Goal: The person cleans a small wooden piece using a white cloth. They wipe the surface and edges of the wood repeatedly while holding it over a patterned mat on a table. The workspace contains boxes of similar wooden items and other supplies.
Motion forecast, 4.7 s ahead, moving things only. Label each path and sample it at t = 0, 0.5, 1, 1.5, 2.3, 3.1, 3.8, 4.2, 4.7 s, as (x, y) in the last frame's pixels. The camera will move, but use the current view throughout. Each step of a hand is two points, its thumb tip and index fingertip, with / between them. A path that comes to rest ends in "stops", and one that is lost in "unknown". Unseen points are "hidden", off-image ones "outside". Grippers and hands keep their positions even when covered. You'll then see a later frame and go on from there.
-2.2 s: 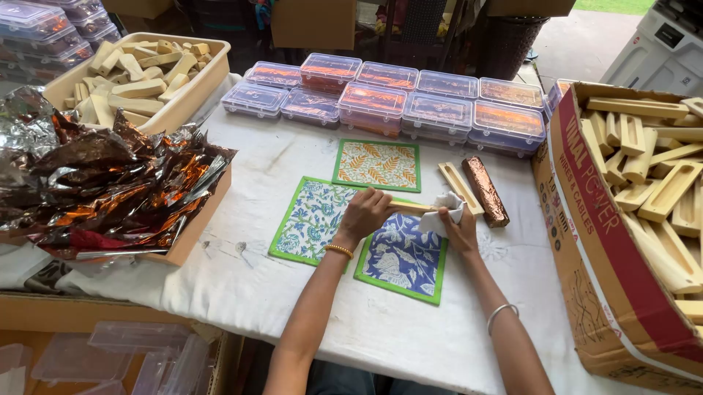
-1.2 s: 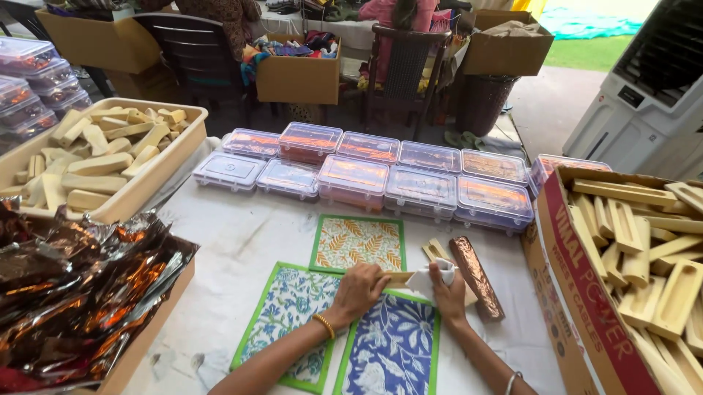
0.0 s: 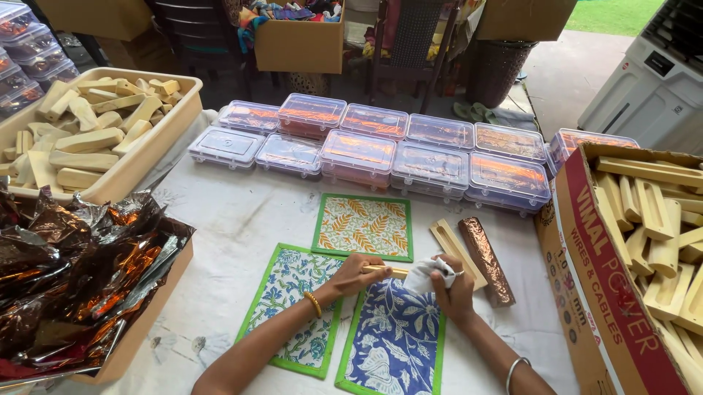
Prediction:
grooved wooden piece: (398, 272) (396, 268) (412, 258) (413, 264) (409, 276) (410, 278) (410, 279) (411, 273) (399, 281)
white cloth: (429, 274) (430, 270) (458, 254) (438, 265) (433, 269) (436, 274) (438, 279) (436, 275) (405, 278)
left hand: (390, 273)/(383, 278) (389, 273)/(382, 271) (396, 275)/(384, 256) (400, 282)/(390, 263) (397, 281)/(387, 278) (400, 282)/(389, 280) (401, 286)/(389, 277) (395, 272)/(389, 277) (402, 292)/(400, 255)
right hand: (435, 271)/(437, 259) (435, 267)/(440, 252) (481, 244)/(450, 238) (446, 257)/(432, 258) (444, 261)/(437, 252) (442, 257)/(438, 262) (446, 258)/(439, 267) (439, 263)/(441, 257) (407, 288)/(407, 268)

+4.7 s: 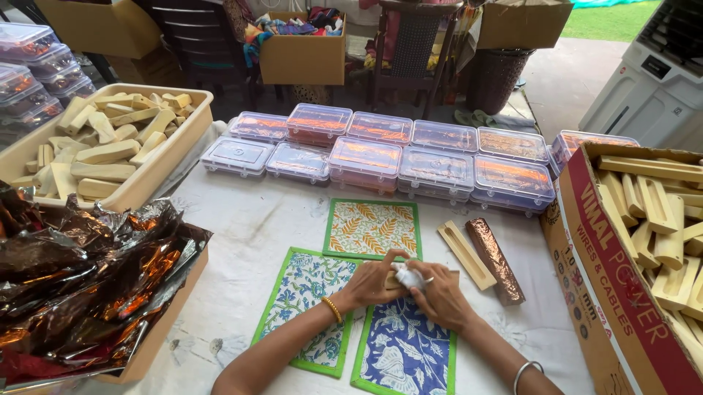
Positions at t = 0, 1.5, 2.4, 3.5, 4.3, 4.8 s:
grooved wooden piece: (404, 280) (417, 274) (404, 276) (420, 276) stops
white cloth: (410, 278) (441, 270) (412, 270) (411, 285) (415, 293) (438, 266)
right hand: (412, 287)/(411, 267) (446, 279)/(443, 272) (417, 281)/(408, 274) (403, 278)/(402, 264) (409, 283)/(416, 280) (448, 278)/(445, 261)

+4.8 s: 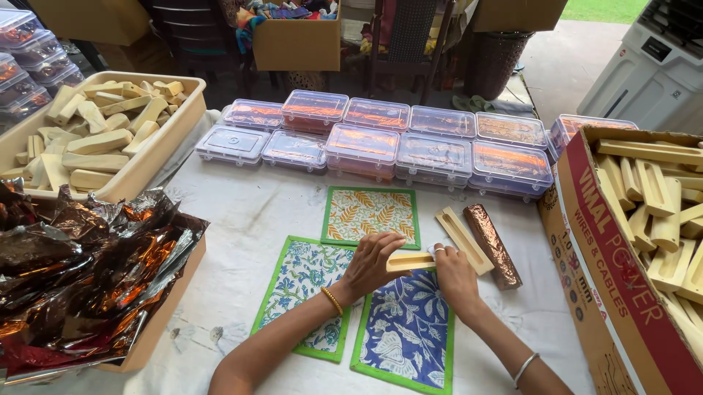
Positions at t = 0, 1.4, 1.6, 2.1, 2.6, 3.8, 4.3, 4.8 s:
grooved wooden piece: (417, 261) (416, 259) (415, 261) (405, 257) (394, 250) (409, 262) stops
white cloth: (435, 252) (439, 257) (443, 255) (428, 255) (404, 255) (440, 255) stops
left hand: (412, 275)/(402, 241) (409, 276)/(399, 241) (405, 275)/(390, 253) (394, 267)/(383, 248) (388, 253)/(387, 243) (406, 275)/(386, 266) (408, 277)/(386, 261) (406, 272)/(385, 257)
right hand: (446, 264)/(442, 247) (446, 267)/(441, 247) (440, 268)/(447, 249) (425, 261)/(429, 244) (409, 262)/(407, 244) (446, 250)/(447, 241) (443, 247)/(445, 244) (440, 249)/(444, 245)

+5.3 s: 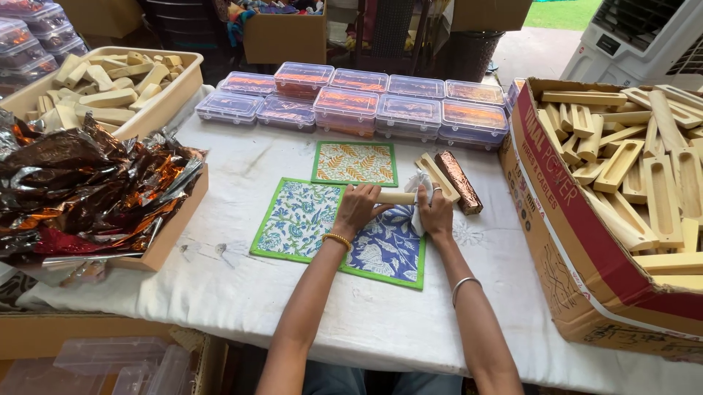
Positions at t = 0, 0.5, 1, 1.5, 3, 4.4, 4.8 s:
white cloth: (418, 197) (418, 199) (418, 190) (415, 182) (421, 195) (437, 181) (433, 187)
right hand: (421, 186)/(426, 188) (419, 186)/(427, 184) (418, 182)/(422, 180) (410, 184)/(420, 172) (423, 187)/(422, 181) (436, 184)/(435, 179) (432, 185)/(430, 188)

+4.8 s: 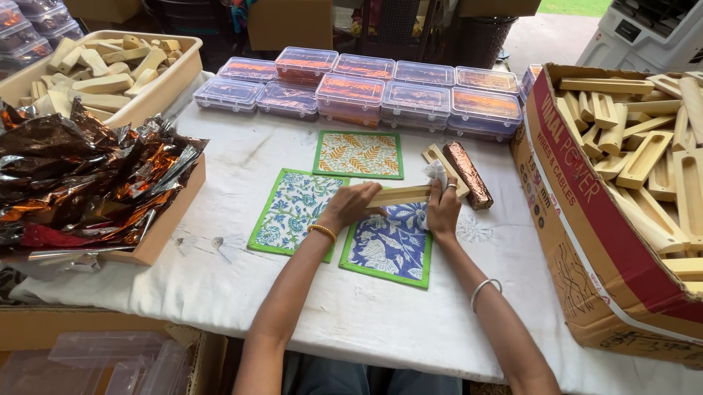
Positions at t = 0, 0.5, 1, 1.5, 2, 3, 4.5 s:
grooved wooden piece: (401, 195) (399, 201) (399, 200) (390, 206) (395, 200) (398, 198) (402, 197)
white cloth: (436, 181) (385, 202) (385, 206) (403, 203) (416, 201) (386, 206) (424, 193)
right hand: (435, 178)/(433, 182) (384, 210)/(389, 201) (379, 209)/(387, 204) (398, 199)/(407, 201) (412, 198)/(419, 196) (381, 216)/(391, 202) (408, 198)/(417, 193)

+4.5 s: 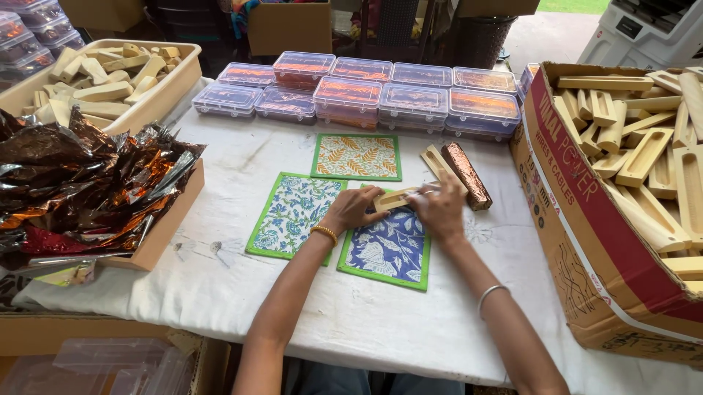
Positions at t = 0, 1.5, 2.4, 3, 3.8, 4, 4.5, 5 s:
white cloth: (424, 193) (396, 205) (395, 203) (403, 201) (434, 180) (386, 198) (424, 181) (388, 188)
right hand: (408, 198)/(417, 194) (393, 216)/(400, 199) (382, 215)/(396, 202) (390, 212)/(410, 199) (430, 183)/(442, 177) (383, 206)/(397, 188) (431, 187)/(436, 180) (401, 194)/(399, 184)

